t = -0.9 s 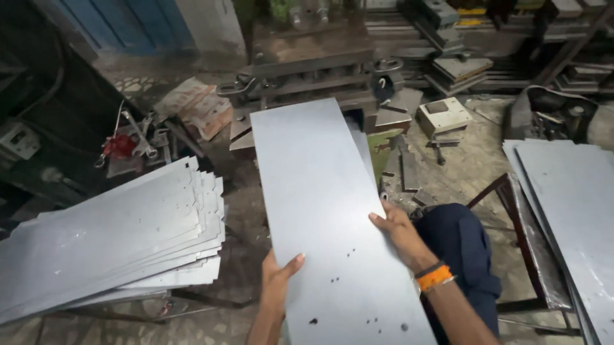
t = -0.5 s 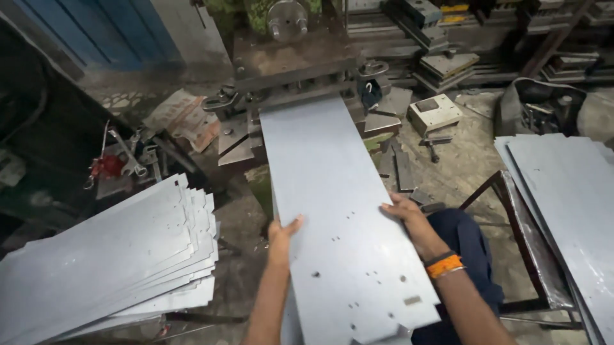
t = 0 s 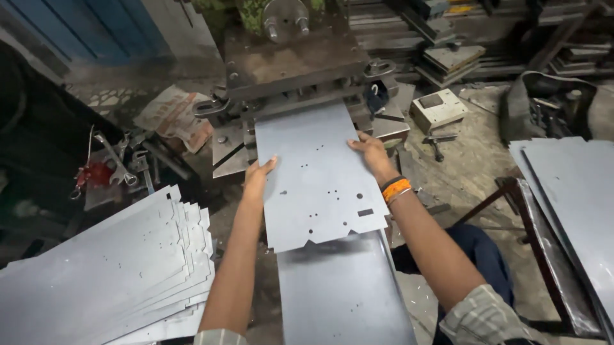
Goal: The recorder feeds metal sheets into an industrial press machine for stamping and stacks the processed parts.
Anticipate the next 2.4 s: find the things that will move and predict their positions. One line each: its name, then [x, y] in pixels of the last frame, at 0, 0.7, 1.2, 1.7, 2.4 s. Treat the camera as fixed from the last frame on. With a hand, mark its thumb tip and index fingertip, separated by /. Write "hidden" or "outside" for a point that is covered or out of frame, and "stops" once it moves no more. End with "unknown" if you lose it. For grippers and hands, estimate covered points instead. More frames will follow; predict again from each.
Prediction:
punched grey metal sheet: [313, 158] [321, 157] [319, 158] [317, 157] [317, 183]
left hand: [277, 163]/[269, 157] [285, 159]/[279, 154] [284, 160]/[277, 155] [282, 159]/[274, 154] [285, 177]/[272, 167]
right hand: [350, 143]/[351, 133] [354, 141]/[355, 133] [350, 142]/[353, 136] [349, 142]/[351, 135] [356, 160]/[360, 152]

